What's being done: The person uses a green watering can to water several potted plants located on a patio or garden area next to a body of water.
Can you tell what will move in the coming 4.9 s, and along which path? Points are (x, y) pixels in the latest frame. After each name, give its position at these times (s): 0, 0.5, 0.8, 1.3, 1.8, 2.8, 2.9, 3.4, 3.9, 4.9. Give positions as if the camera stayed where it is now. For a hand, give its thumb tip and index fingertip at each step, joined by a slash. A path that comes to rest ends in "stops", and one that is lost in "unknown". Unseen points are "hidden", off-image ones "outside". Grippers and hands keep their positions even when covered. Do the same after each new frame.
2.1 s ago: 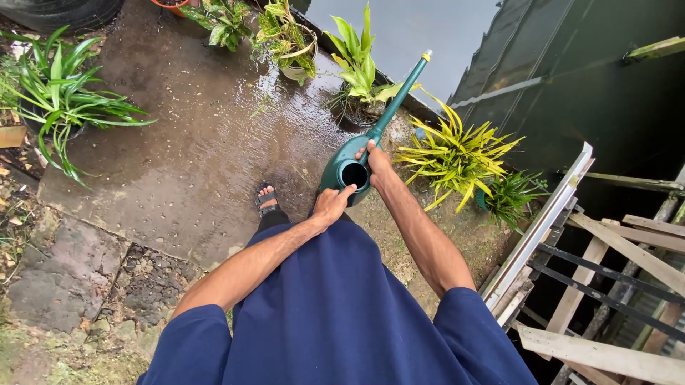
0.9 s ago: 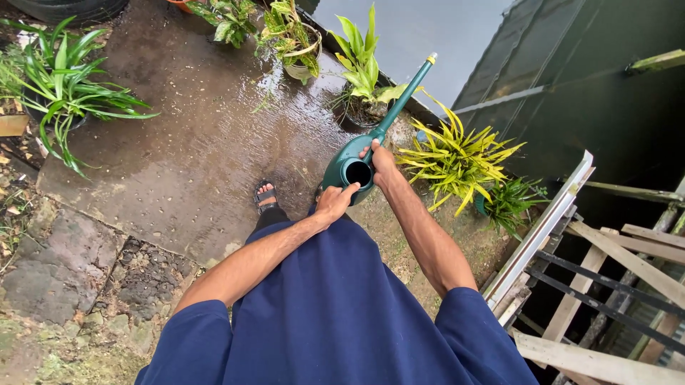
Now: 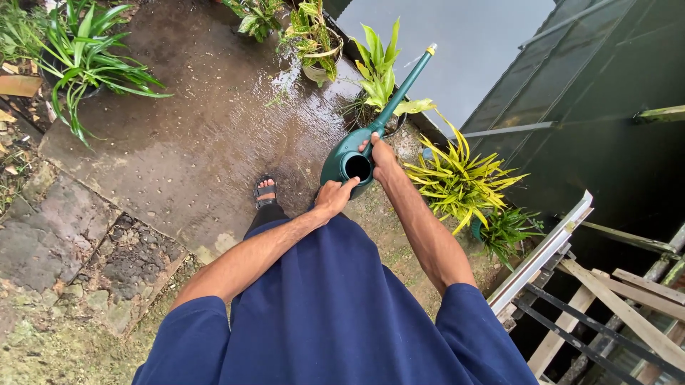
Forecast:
green watering can: (356, 152) (373, 162) (374, 165) (357, 146) (335, 131) (340, 160) (344, 162) (357, 166) (371, 172) (352, 148)
left hand: (360, 181)/(349, 201) (375, 189)/(359, 209) (377, 191)/(362, 211) (354, 173)/(337, 194) (324, 159)/(308, 182) (332, 188)/(317, 210) (336, 191)/(322, 211) (355, 198)/(343, 220) (373, 202)/(359, 224) (354, 177)/(346, 203)
right hand: (374, 132)/(362, 141) (391, 145)/(379, 152) (392, 149)/(380, 156) (376, 134)/(363, 140) (356, 120)/(341, 126) (358, 148)/(344, 154) (361, 149)/(347, 156) (372, 150)/(359, 157) (387, 155)/(373, 164) (364, 127)/(351, 139)

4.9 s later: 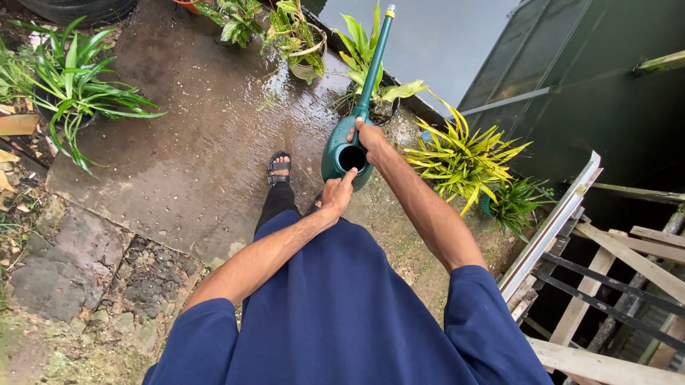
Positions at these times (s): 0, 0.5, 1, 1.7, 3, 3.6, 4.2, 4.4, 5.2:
green watering can: (350, 140) (335, 120) (331, 103) (325, 123) (359, 176) (346, 168) (352, 172) (356, 177) (338, 170)
left hand: (356, 169)/(351, 195) (339, 148)/(333, 175) (331, 129)/(324, 157) (326, 149)/(317, 174) (362, 203)/(353, 226) (352, 197)/(348, 218) (356, 200)/(348, 223) (360, 205)/(352, 227) (343, 199)/(339, 220)
right hand: (359, 118)/(347, 132) (346, 100)/(334, 114) (345, 87)/(333, 99) (340, 107)/(329, 118) (372, 159)/(360, 168) (356, 147)/(346, 159) (363, 152)/(353, 163) (368, 158)/(357, 169) (350, 150)/(339, 161)

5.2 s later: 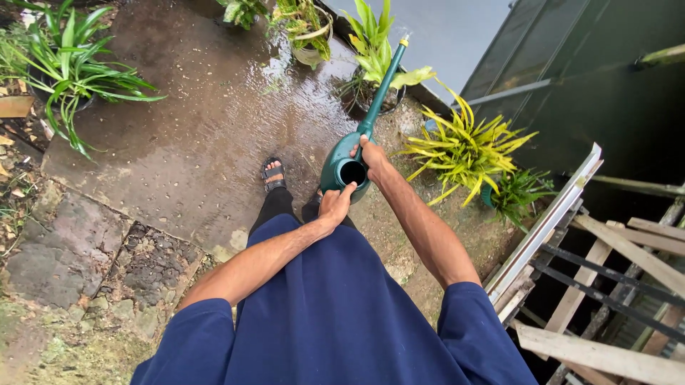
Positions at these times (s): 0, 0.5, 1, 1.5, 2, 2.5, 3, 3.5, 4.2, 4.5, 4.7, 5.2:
green watering can: (351, 156) (326, 140) (317, 130) (328, 119) (340, 109) (349, 112) (358, 136) (375, 155) (360, 158) (347, 152) (343, 152) (349, 158)
left hand: (357, 184)/(351, 206) (333, 169)/(331, 194) (323, 158)/(320, 184) (332, 146)/(328, 172) (342, 136)/(338, 161) (352, 138)/(344, 164) (364, 160)/(353, 183) (378, 180)/(365, 201) (365, 183)/(358, 203) (359, 174)/(353, 196) (353, 174)/(350, 191) (359, 185)/(351, 198)
right hand: (362, 136)/(351, 147) (337, 119)/(326, 133) (328, 109)/(319, 122) (340, 98)/(329, 111) (353, 90)/(341, 102) (362, 94)/(350, 106) (372, 119)/(361, 129) (389, 141)/(377, 148) (371, 139)/(360, 149) (361, 131)/(353, 141) (359, 126)/(352, 137) (370, 135)/(359, 146)

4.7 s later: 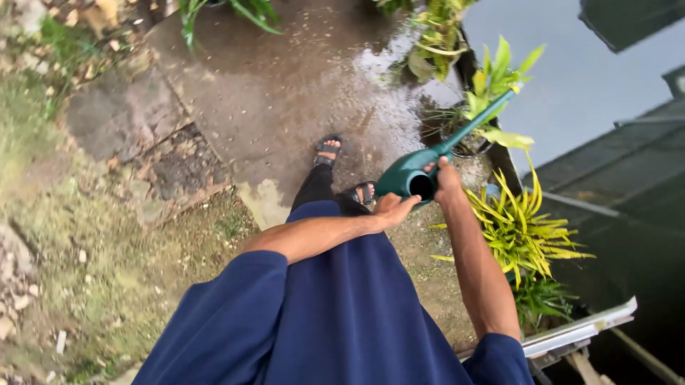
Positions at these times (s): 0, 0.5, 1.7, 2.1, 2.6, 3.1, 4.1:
green watering can: (418, 171) (419, 179) (412, 180) (402, 162) (396, 155) (392, 156) (390, 103)
left hand: (424, 197)/(407, 210) (418, 209)/(401, 215) (402, 205)/(380, 215) (389, 186)/(367, 202) (381, 177)/(358, 191) (378, 177)/(357, 191) (392, 127)/(381, 154)
right hand: (442, 156)/(429, 162) (447, 170)/(432, 173) (432, 174)/(418, 175) (421, 156)/(405, 157) (417, 150)/(400, 150) (415, 152)/(399, 153) (409, 87)/(394, 100)

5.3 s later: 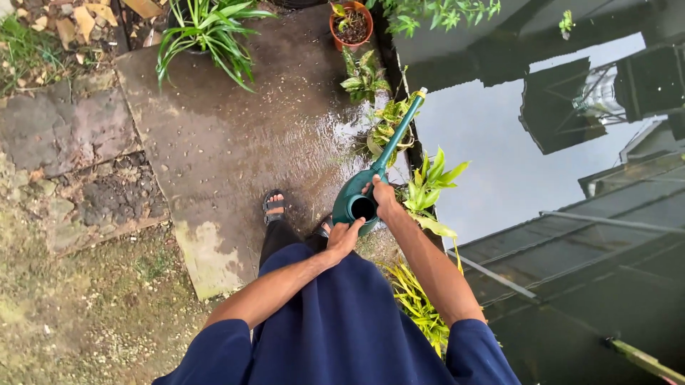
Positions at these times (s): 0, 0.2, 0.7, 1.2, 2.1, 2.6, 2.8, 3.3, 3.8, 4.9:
green watering can: (362, 191) (364, 193) (363, 194) (366, 204) (364, 185) (363, 188) (364, 192) (368, 200) (378, 212) (381, 239)
left hand: (366, 219)/(360, 239) (369, 220)/(360, 242) (364, 225)/(356, 246) (366, 231)/(354, 251) (352, 172)/(343, 177) (374, 178)/(374, 189) (370, 181)/(371, 195) (373, 171)/(375, 187) (381, 179)/(384, 196) (393, 215)/(388, 228)
right hand: (376, 174)/(365, 185) (377, 175)/(365, 186) (377, 178)/(363, 188) (383, 189)/(368, 197) (377, 168)/(362, 176) (364, 187)/(369, 185) (363, 199)/(366, 187) (373, 246)/(358, 255) (381, 248)/(380, 275) (375, 273)/(361, 303)

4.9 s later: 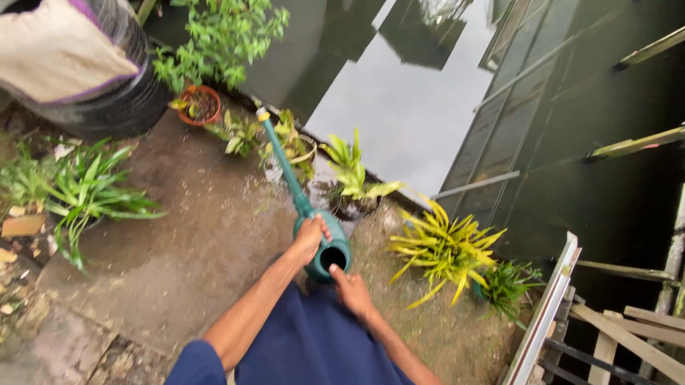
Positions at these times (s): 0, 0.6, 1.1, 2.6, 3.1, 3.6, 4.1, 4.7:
green watering can: (321, 238) (304, 244) (296, 249) (308, 238) (311, 232) (332, 221) (342, 214) (337, 209)
left hand: (319, 214)/(322, 226) (313, 217)/(319, 232) (308, 223)/(313, 237) (319, 212)/(324, 226) (318, 208)/(324, 219) (332, 197)/(342, 207) (341, 191)/(351, 201) (334, 186)/(345, 198)
right hand: (333, 267)/(342, 298) (310, 268)/(312, 298) (298, 272)/(299, 302) (310, 258)/(311, 288) (315, 252)/(318, 281) (338, 239)/(346, 264) (351, 229)/(361, 254) (348, 223)/(358, 248)

